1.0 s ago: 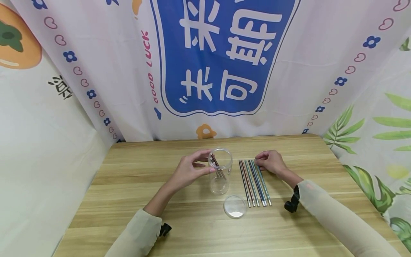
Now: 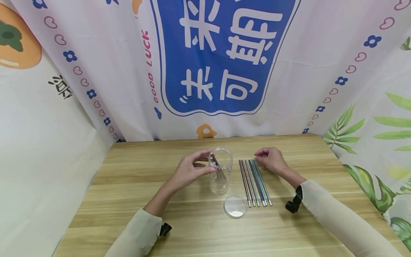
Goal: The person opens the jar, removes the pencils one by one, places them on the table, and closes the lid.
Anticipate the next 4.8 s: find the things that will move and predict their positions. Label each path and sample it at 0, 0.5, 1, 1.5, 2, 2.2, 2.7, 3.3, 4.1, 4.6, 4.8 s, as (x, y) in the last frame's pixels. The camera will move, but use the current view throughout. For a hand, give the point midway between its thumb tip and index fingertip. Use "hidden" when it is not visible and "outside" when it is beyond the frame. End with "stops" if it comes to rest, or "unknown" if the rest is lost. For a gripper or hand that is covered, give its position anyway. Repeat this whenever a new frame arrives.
right hand: (250, 157) (242, 149) (233, 149) (221, 155) (213, 160) (211, 161) (209, 164) (207, 165) (209, 157) (212, 150) (213, 148)

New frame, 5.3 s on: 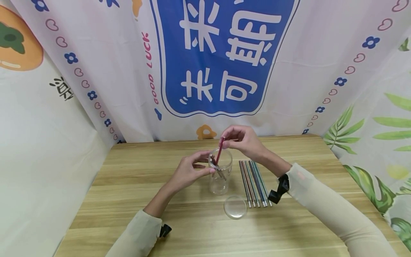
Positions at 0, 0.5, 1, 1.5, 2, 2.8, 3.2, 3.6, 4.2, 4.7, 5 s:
red striped pencil: (218, 156) (223, 150) (226, 145) (230, 139) (235, 133) (250, 139) (257, 148) (262, 156) (266, 166) (270, 174) (270, 177)
right hand: (216, 141) (223, 131) (230, 120) (237, 112) (245, 108) (252, 111) (251, 118) (253, 128) (254, 140) (256, 149) (257, 154)

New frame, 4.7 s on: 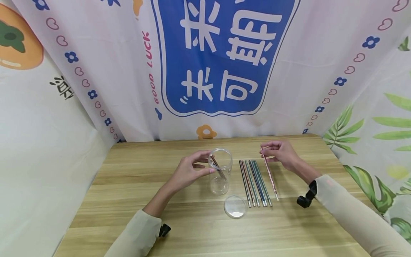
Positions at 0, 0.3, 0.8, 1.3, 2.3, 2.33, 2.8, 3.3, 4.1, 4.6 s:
red striped pencil: (270, 173) (270, 177) (269, 181) (268, 182) stops
right hand: (256, 149) (257, 153) (257, 158) (255, 160) (252, 163) (252, 163) (253, 157) (247, 148) (229, 149) (215, 157)

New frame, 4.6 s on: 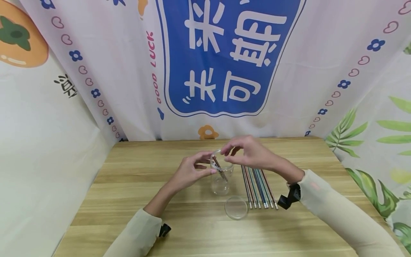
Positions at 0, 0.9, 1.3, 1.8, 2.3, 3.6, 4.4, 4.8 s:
dark blue striped pencil: (220, 168) (221, 171) (221, 171) (219, 168) (216, 162) (225, 149) (233, 142) (238, 140)
right hand: (217, 157) (210, 165) (209, 165) (209, 162) (211, 153) (226, 131) (241, 120) (248, 116)

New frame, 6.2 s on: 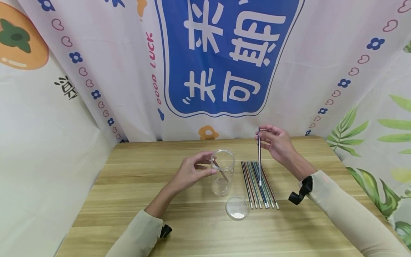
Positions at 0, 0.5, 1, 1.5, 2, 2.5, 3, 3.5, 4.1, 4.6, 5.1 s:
dark blue striped pencil: (259, 156) (267, 164) (271, 168) (272, 174) (274, 180) (273, 182) stops
right hand: (252, 130) (254, 138) (257, 143) (259, 152) (261, 158) (260, 161) (259, 162) (259, 163) (258, 164) (258, 164) (259, 157)

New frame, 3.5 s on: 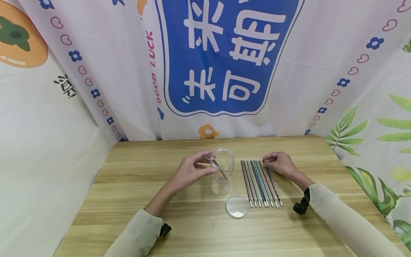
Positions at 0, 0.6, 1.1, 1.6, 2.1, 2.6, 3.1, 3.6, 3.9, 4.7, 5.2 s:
right hand: (258, 162) (257, 163) (257, 163) (259, 157) (251, 153) (240, 152) (229, 152) (218, 154) (214, 156) (208, 160) (208, 161)

